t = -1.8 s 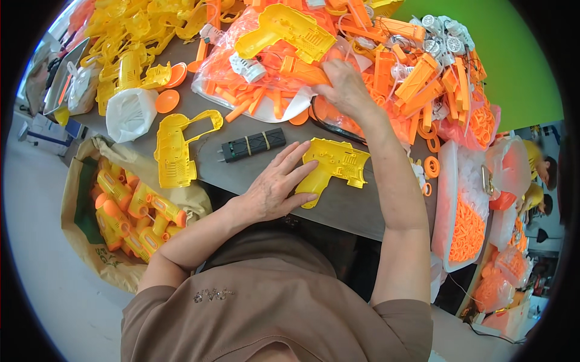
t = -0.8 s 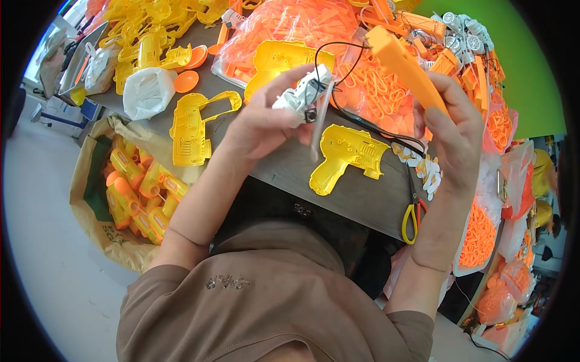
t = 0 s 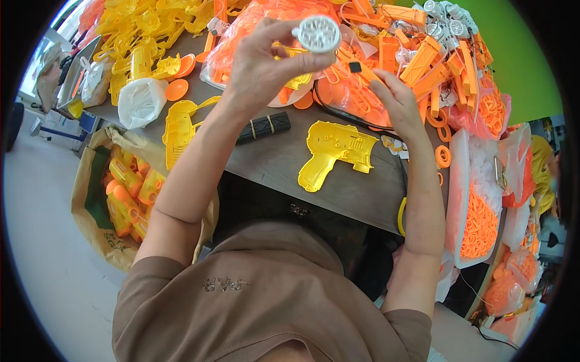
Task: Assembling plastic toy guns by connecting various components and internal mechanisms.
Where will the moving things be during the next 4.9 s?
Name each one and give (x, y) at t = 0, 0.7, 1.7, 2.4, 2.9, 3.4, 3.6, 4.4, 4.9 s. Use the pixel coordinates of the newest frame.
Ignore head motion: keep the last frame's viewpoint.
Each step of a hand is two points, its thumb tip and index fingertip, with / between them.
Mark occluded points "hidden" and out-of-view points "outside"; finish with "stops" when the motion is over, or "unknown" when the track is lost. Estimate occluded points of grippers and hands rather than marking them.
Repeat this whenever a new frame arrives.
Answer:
orange battery holder: (364, 72) (350, 72) (361, 33) (364, 82) stops
white motor mechanism with tube: (317, 35) (367, 8) hidden (376, 121) (360, 117) (357, 114) (357, 114) (357, 113) (370, 121)
left hand: (326, 61)/(315, 28) outside outside (378, 130)/(370, 105) (360, 133)/(350, 108) (362, 132)/(343, 115) (362, 130)/(344, 111) (363, 130)/(345, 114) (368, 138)/(361, 112)
right hand: (371, 82)/(368, 74) (398, 20)/(380, 21) outside (372, 144)/(362, 134) (356, 153)/(354, 157) (364, 143)/(363, 150) (358, 146)/(360, 154) (352, 144)/(358, 150) (352, 151)/(360, 143)

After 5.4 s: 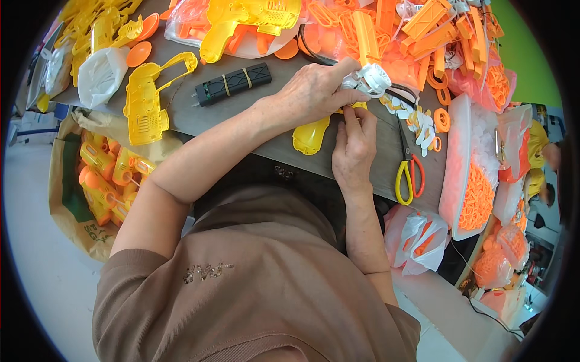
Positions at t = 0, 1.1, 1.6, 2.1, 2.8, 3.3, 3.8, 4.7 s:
orange battery holder: (366, 38) (386, 11) (310, 97) (301, 101) (301, 95) (292, 108) (298, 107) hidden
white motor mechanism with tube: (367, 81) (380, 102) (366, 99) (360, 102) (355, 103) (354, 103) (353, 103) (343, 94)
left hand: (363, 101)/(357, 72) (360, 52)/(380, 56) (297, 101)/(323, 81) (314, 111)/(322, 81) (311, 99)/(309, 79) (317, 94)/(306, 78) (306, 94)/(313, 78) (321, 106)/(317, 99)
right hand: (343, 124)/(349, 104) (404, 102)/(391, 83) (390, 104)/(385, 89) (380, 111)/(381, 97) (375, 111)/(375, 98) (374, 111)/(373, 98) (373, 112)/(372, 98) (339, 104)/(343, 86)

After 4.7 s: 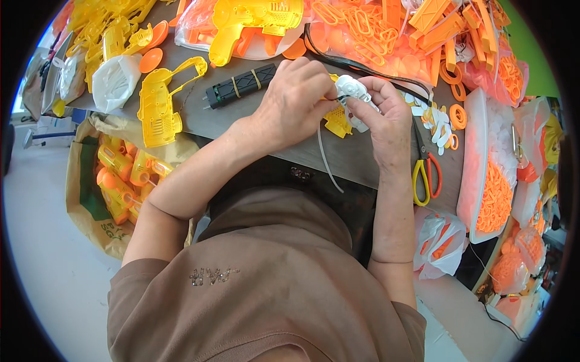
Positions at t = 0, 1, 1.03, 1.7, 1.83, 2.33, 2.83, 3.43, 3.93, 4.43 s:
yellow toy gun shell half: (333, 114) (333, 114) (333, 114) (335, 92) (333, 88) (327, 86) (325, 88) (332, 102) (322, 96) (322, 96)
orange battery holder: hidden (283, 113) (283, 113) (299, 116) (298, 115) (295, 111) (293, 115) (300, 120) (301, 113) (301, 113)
white motor mechanism with tube: (353, 91) (341, 90) (342, 91) (342, 66) (341, 60) (337, 57) (343, 61) (354, 91) (345, 87) (351, 87)
left hand: (331, 105)/(326, 97) (321, 98)/(343, 69) (321, 99)/(342, 69) (327, 84)/(344, 50) (329, 78)/(344, 45) (323, 76)/(343, 39) (326, 79)/(344, 44) (336, 93)/(344, 73) (318, 104)/(327, 81) (318, 104)/(327, 79)
right hand: (349, 101)/(352, 83) (351, 123)/(375, 84) (345, 131)/(369, 89) (349, 106)/(372, 49) (349, 96)/(371, 43) (339, 92)/(364, 42) (334, 97)/(364, 45) (367, 111)/(382, 75) (345, 101)/(346, 94) (347, 90)/(356, 80)

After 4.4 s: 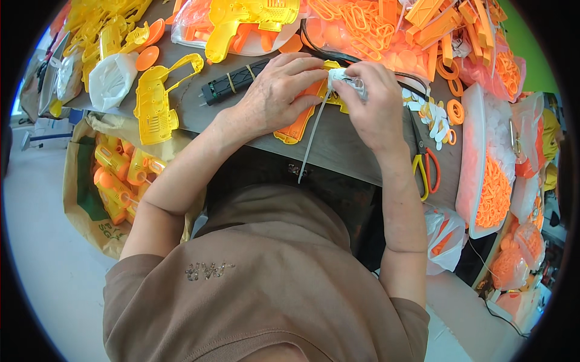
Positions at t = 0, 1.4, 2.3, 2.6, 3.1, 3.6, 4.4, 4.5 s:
scissors with yellow and red handles: (422, 154) (422, 154) (342, 217) (326, 212) (331, 211) (427, 159) (430, 153) (430, 153)
left hand: (315, 100)/(323, 75) (292, 190)/(289, 177) (308, 185)/(319, 172) (308, 186)/(321, 173) (307, 187)/(319, 174) (126, 87)/(124, 81) (285, 144)/(300, 135) (306, 157)/(320, 150)
right hand: (344, 85)/(353, 75) (392, 172)/(395, 167) (330, 238)/(339, 197) (313, 230)/(323, 191) (312, 225)/(327, 195) (428, 166)/(436, 150) (319, 168)/(327, 161) (321, 169)/(327, 164)

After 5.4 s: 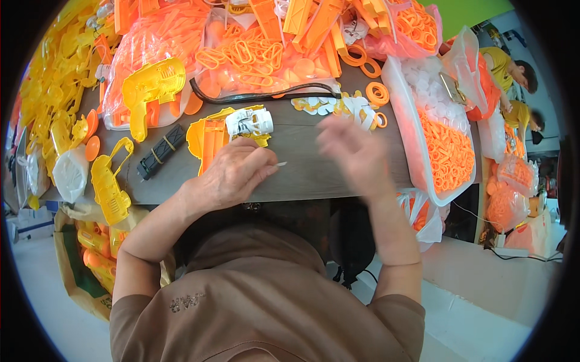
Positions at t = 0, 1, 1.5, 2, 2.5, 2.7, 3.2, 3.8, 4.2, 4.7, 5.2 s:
translucent round plastic cap: hidden (412, 93) (293, 152) (288, 156) (278, 159) (277, 155) (275, 159) (254, 164) (255, 157) (260, 146) (262, 144)
left hand: (273, 172)/(270, 164) (265, 166)/(262, 160) (265, 161)/(265, 158) (265, 164)/(264, 160) (264, 158)/(258, 156) (263, 156)/(259, 154) (263, 160)/(262, 157) (257, 177)/(256, 150) (251, 163)/(256, 143) (257, 153)/(263, 135) (261, 150)/(269, 137)
right hand: (327, 138)/(323, 123) (410, 94)/(405, 82) (294, 150)/(287, 135) (290, 151)/(282, 138) (283, 150)/(278, 142) (283, 147)/(277, 140) (279, 150)/(279, 143) (265, 164)/(266, 160) (288, 164)/(286, 163) (276, 134)/(269, 135) (293, 136)/(287, 133)

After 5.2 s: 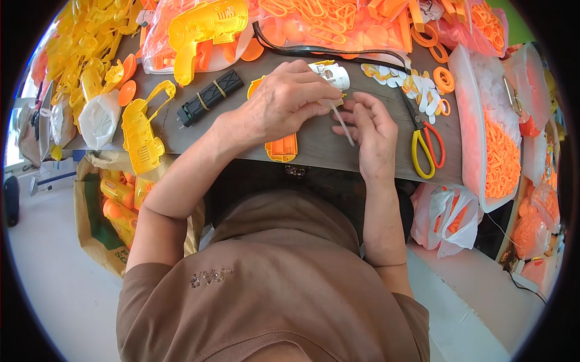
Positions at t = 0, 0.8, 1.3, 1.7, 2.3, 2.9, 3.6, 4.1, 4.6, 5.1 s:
white motor mechanism with tube: (330, 76) (330, 76) (330, 76) (330, 76) (308, 87) (313, 85) (319, 82) stops
small orange trigger: hidden hidden hidden hidden hidden hidden hidden hidden (333, 115) (299, 124)
left hand: (325, 109)/(337, 96) (321, 100)/(330, 90) (323, 106)/(330, 96) (290, 106)/(300, 80) (292, 131)/(291, 87) (289, 126)/(294, 82) (294, 124)/(290, 80) (295, 123)/(290, 79) (293, 128)/(289, 81) (290, 125)/(296, 106)
right hand: (360, 101)/(352, 98) (338, 116)/(327, 98) (336, 119)/(327, 98) (335, 110)/(345, 95) (313, 84)/(317, 77) (319, 96)/(318, 90) (487, 162)/(487, 166) (487, 167)/(485, 166) (338, 128)/(337, 121) (307, 137)/(307, 128)

